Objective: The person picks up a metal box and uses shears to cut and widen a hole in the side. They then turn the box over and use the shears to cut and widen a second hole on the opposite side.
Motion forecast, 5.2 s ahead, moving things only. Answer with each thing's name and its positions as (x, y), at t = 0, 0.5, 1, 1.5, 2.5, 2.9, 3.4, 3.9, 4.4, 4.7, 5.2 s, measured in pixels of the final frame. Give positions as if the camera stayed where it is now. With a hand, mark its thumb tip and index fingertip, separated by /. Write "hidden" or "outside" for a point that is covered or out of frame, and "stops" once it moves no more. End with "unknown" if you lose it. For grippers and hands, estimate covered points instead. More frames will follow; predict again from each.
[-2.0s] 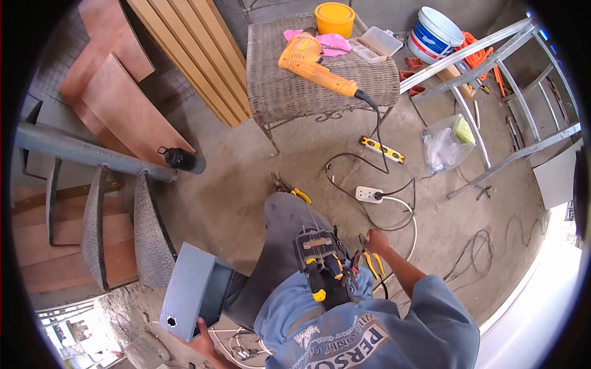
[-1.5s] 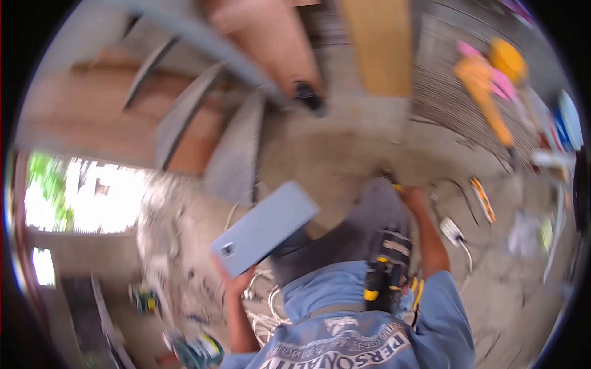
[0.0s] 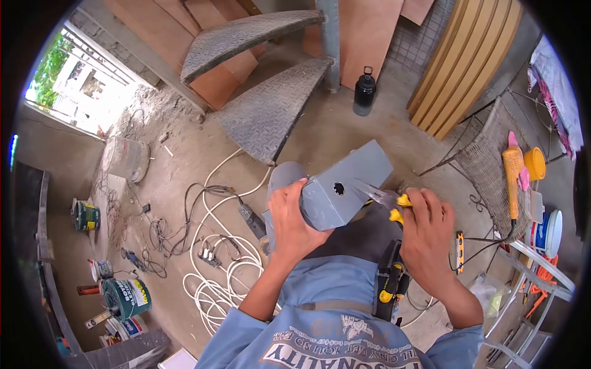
grey metal electrical box: (344, 186) (348, 185) (345, 182) (341, 182) (334, 184) (330, 189) (332, 198) (327, 204) (335, 228) (333, 228) (327, 226)
yellow-handled needle-nose pliers: (392, 203) (383, 205) (377, 200) (374, 195) (364, 197) (358, 203) (380, 183) (365, 199) (362, 210) (359, 210) (352, 206)
left hand: (330, 219)/(304, 179) (332, 219)/(309, 178) (329, 217)/(305, 177) (325, 217)/(300, 180) (312, 222)/(285, 186) (309, 227)/(278, 193) (314, 230)/(280, 198) (310, 234)/(273, 197) (310, 246)/(292, 204) (307, 249)/(291, 204) (303, 247)/(285, 200)
right hand: (408, 223)/(410, 209) (403, 228)/(407, 213) (402, 212)/(406, 208) (391, 210)/(399, 208) (383, 210)/(390, 206) (366, 216)/(379, 217) (378, 207)/(375, 215) (391, 196)/(392, 184) (389, 205)/(390, 195) (388, 205)/(382, 188) (380, 201)/(372, 183)

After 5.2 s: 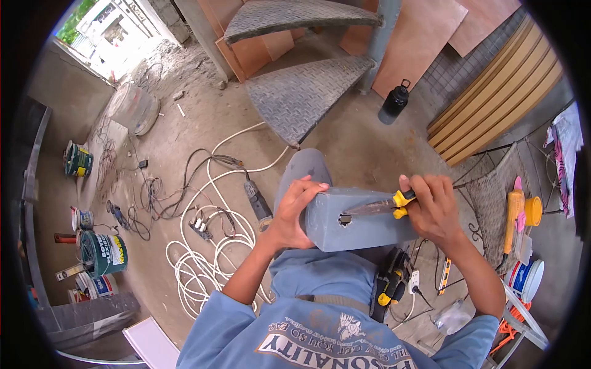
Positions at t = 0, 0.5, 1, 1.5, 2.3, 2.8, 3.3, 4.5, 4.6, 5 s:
grey metal electrical box: (358, 220) (355, 225) (363, 222) (370, 197) (373, 193) (376, 188) (376, 181) (383, 185) (385, 185) (385, 180)
yellow-handled needle-nose pliers: (391, 205) (386, 208) (398, 193) (406, 242) (407, 244) (413, 228) (406, 217) (416, 223) (417, 219) (415, 206)
left hand: (327, 237)/(324, 184) (320, 237)/(326, 189) (331, 240)/(332, 195) (352, 229)/(332, 194) (361, 228)/(347, 196) (369, 222)/(354, 185) (362, 217)/(342, 181) (374, 221)/(358, 186) (377, 219)/(362, 183) (380, 215)/(359, 174)
right hand: (413, 206)/(412, 188) (407, 216)/(418, 208) (404, 222)/(406, 208) (411, 267)/(417, 245) (412, 270)/(419, 268) (420, 256)/(427, 256) (403, 235)/(416, 243) (423, 249)/(434, 242) (425, 247)/(437, 241) (424, 236)/(432, 230)

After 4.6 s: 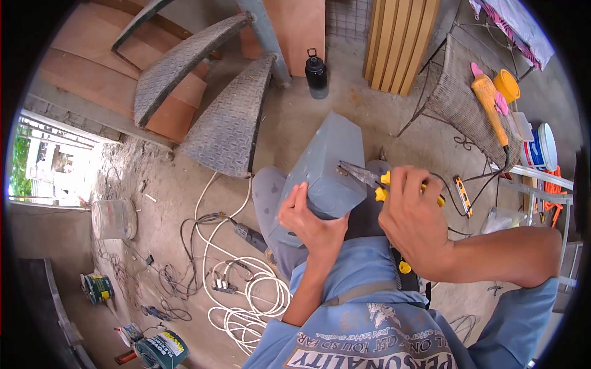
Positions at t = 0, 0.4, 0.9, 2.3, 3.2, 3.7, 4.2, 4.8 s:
grey metal electrical box: (329, 168) (325, 163) (312, 169) (341, 217) (337, 206) (329, 190) (299, 169) (306, 170)
yellow-handled needle-nose pliers: (377, 182) (369, 169) (370, 162) (387, 246) (387, 243) (370, 223) (353, 193) (365, 207)
left hand: (345, 201)/(301, 183) (345, 196)/(293, 177) (323, 207)/(259, 188) (333, 251)/(311, 224) (340, 244)/(302, 223) (327, 247)/(293, 195) (327, 218)/(266, 196) (334, 222)/(278, 199)
right hand: (402, 204)/(412, 191) (396, 193)/(402, 181) (386, 182)/(387, 168) (397, 265)/(398, 252) (387, 265)/(394, 250) (374, 244)/(382, 228) (373, 211)/(372, 197) (381, 227)/(380, 211)

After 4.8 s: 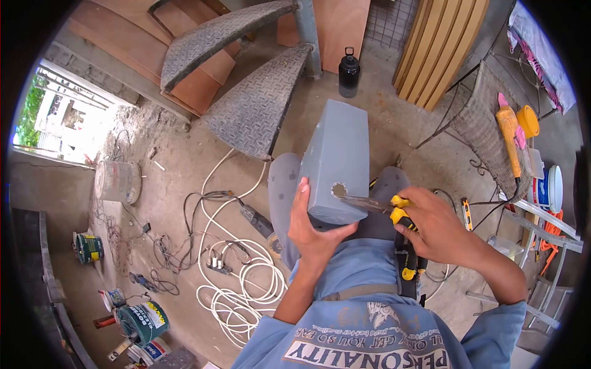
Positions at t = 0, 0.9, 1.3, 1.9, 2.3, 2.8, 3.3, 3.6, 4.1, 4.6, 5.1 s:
grey metal electrical box: (336, 161) (330, 173) (329, 173) (327, 177) (322, 170) (325, 168) (329, 167) (328, 168) (327, 170) (324, 175) (318, 170)
yellow-handled needle-nose pliers: (388, 208) (388, 221) (386, 224) (385, 226) (383, 219) (382, 206) (389, 203) (387, 202) (382, 201) (380, 204) (377, 207)
left hand: (352, 217)/(305, 184) (352, 239)/(298, 207) (353, 242)/(296, 212) (352, 242)/(296, 217) (349, 234)/(293, 210) unknown
right hand: (400, 229)/(401, 213) (408, 241)/(404, 223) (415, 239)/(406, 222) (413, 237)/(411, 225) (407, 234)/(413, 223) (395, 227)/(397, 211) (409, 222)/(405, 206) (411, 217)/(404, 200) (405, 214)/(400, 198) (404, 217)/(405, 201) (391, 229)/(399, 210)

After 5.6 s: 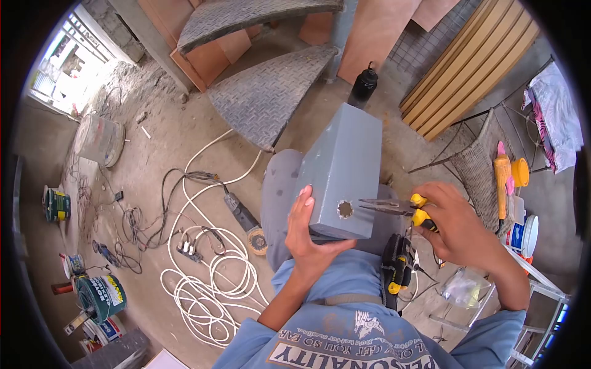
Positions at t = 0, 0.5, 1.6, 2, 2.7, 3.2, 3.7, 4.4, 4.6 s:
grey metal electrical box: (344, 171) (344, 173) (337, 178) (336, 183) (308, 179) (297, 184) (283, 187) (316, 197) (315, 198)
yellow-handled needle-nose pliers: (408, 208) (399, 217) (398, 236) (398, 250) (463, 220) (378, 280) hidden hidden hidden
left hand: (351, 233)/(311, 197) (352, 237)/(312, 201) (356, 244)/(312, 207) (351, 243)/(310, 214) (318, 245)/(253, 216) (281, 229)/(241, 193) (269, 250)/(243, 225) (295, 257)/(256, 219) (299, 258)/(257, 219)
right hand: (420, 231)/(418, 213) (415, 236)/(412, 219) (409, 259)/(414, 239) (402, 273)/(418, 258) (453, 233)/(455, 234) (375, 278)/(376, 279) (386, 217)/(381, 215) (393, 203)/(389, 206) (392, 199)/(390, 203)

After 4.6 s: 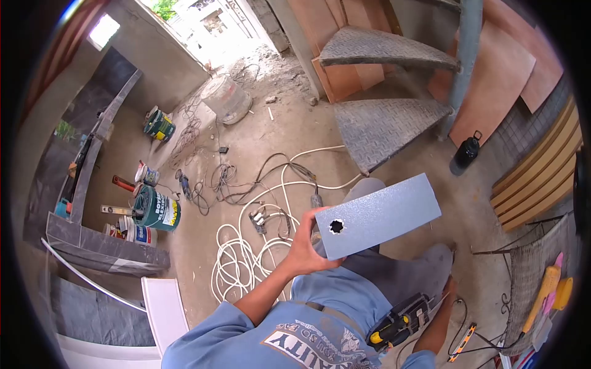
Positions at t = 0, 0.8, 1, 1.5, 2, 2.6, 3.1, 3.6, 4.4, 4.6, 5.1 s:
grey metal electrical box: (377, 217) (394, 219) (396, 228) (402, 232) (405, 231) (402, 226) (388, 209) (378, 197) (398, 213) (393, 219) (393, 225)
yellow and black tin snips: hidden (456, 350) (445, 349) (473, 354) (424, 334) (424, 304) (408, 309) (391, 314) (407, 312) stops
left hand: (340, 257)/(326, 209) (363, 264)/(349, 209) (364, 267)/(357, 213) (372, 270)/(367, 218) (375, 272)/(371, 221) (372, 271)/(364, 218) unknown
right hand: (448, 273)/(444, 277) outside/(447, 339) outside/(430, 338) outside outside/(424, 364) (417, 335)/(414, 321) unknown

